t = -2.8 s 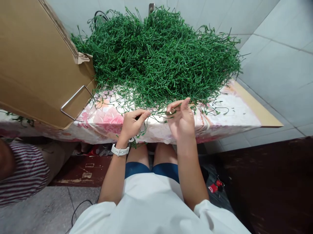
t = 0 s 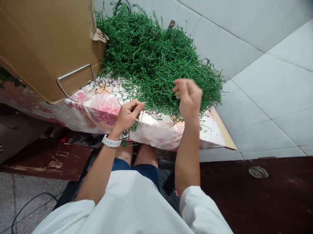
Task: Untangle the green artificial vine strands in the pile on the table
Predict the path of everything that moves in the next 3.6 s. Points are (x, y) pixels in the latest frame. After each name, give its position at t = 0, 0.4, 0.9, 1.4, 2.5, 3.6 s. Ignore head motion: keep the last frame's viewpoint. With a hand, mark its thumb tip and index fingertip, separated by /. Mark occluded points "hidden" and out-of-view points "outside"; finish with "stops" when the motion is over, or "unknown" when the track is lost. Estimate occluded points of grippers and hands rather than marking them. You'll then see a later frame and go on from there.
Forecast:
bunch of green artificial vine strands: (130, 132) (129, 131) (125, 128) (125, 127) (127, 129) (137, 149)
single green vine strand: hidden (147, 113) (187, 115) hidden hidden hidden
left hand: (146, 103)/(140, 111) (144, 104)/(139, 112) (137, 98)/(133, 106) (133, 95)/(130, 104) (137, 103)/(133, 113) (149, 103)/(144, 118)
right hand: (182, 78)/(173, 86) (155, 110)/(158, 121) (189, 108)/(181, 118) (176, 80)/(173, 81) (184, 94)/(182, 93) (158, 135)/(158, 145)

